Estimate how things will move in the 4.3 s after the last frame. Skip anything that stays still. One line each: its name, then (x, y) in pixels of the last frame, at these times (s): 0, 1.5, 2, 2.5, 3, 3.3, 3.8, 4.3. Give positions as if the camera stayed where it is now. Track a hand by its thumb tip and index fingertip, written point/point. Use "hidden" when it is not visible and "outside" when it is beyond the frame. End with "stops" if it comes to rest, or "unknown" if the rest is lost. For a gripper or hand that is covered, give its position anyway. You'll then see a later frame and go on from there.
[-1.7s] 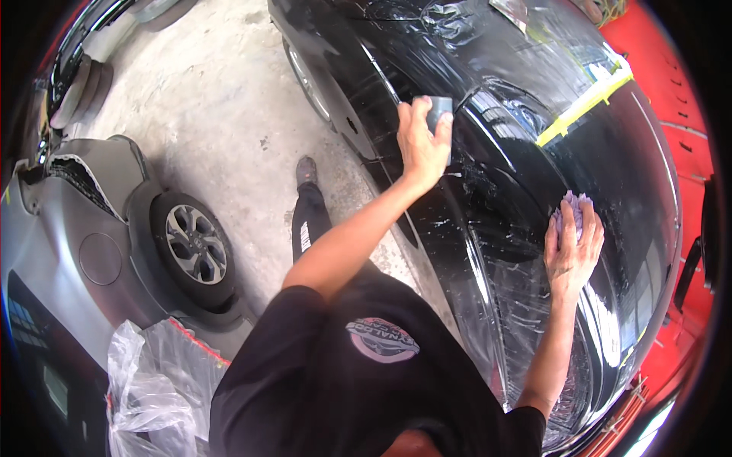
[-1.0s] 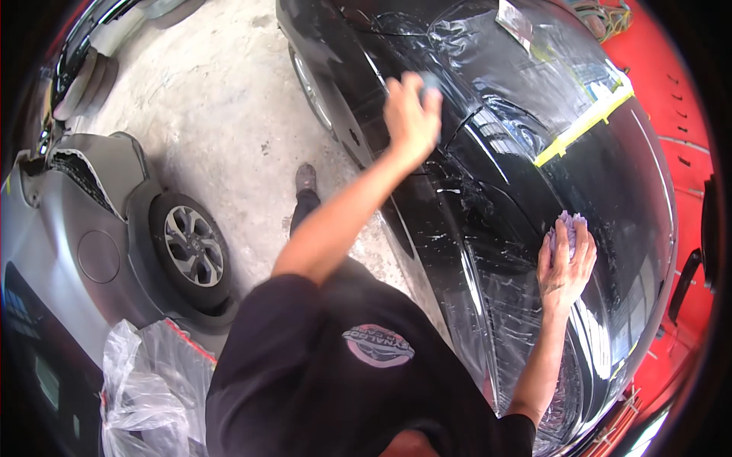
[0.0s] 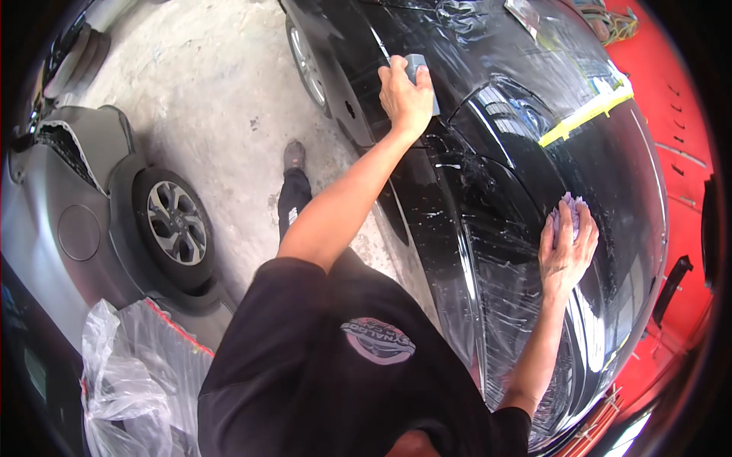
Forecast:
blue-grey sanding block: (421, 82) (389, 31) (407, 40) (442, 112) (441, 81) (450, 103) (432, 53) (433, 52)
left hand: (424, 72)/(406, 67) (391, 17)/(375, 13) (414, 31)/(399, 24) (458, 112)/(445, 95) (453, 86)/(443, 68) (464, 112)/(455, 90) (447, 56)/(436, 42) (447, 52)/(435, 38)

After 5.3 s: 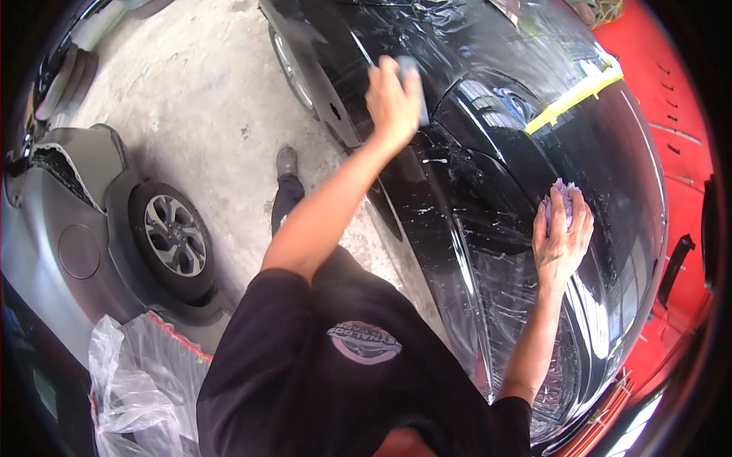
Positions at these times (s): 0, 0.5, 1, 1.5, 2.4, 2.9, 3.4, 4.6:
blue-grey sanding block: (413, 88) (377, 56) (382, 57) (386, 68) (365, 37) (359, 25) (371, 38) (370, 46)
left hand: (414, 73)/(397, 68) (375, 40)/(358, 39) (382, 43)/(367, 40) (386, 50)/(372, 43) (363, 22)/(350, 20) (360, 13)/(347, 11) (375, 28)/(363, 24) (366, 32)/(350, 29)

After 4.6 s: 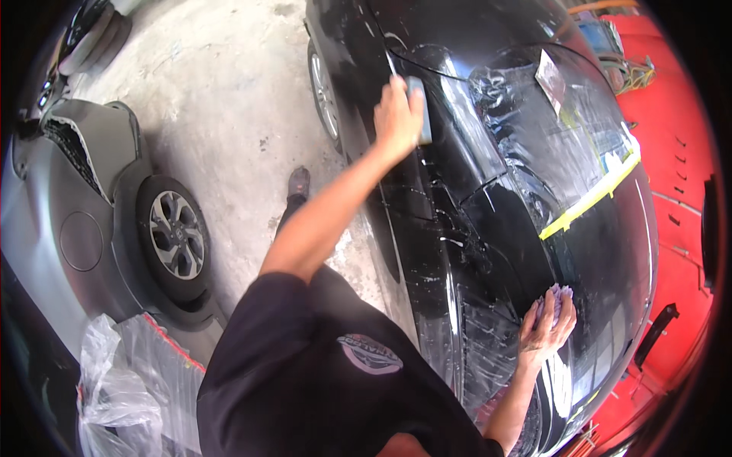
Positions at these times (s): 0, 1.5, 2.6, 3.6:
blue-grey sanding block: (417, 109) (430, 80) (443, 99) (463, 127)
purple cloth: (551, 305) (554, 300) (535, 260) (547, 289)
left hand: (418, 93)/(402, 84) (442, 74)/(430, 63) (456, 104)/(449, 93) (474, 134)/(467, 119)
right hand: (540, 303)/(552, 288) (537, 301)/(551, 287) (517, 277)/(524, 258) (529, 295)/(539, 279)

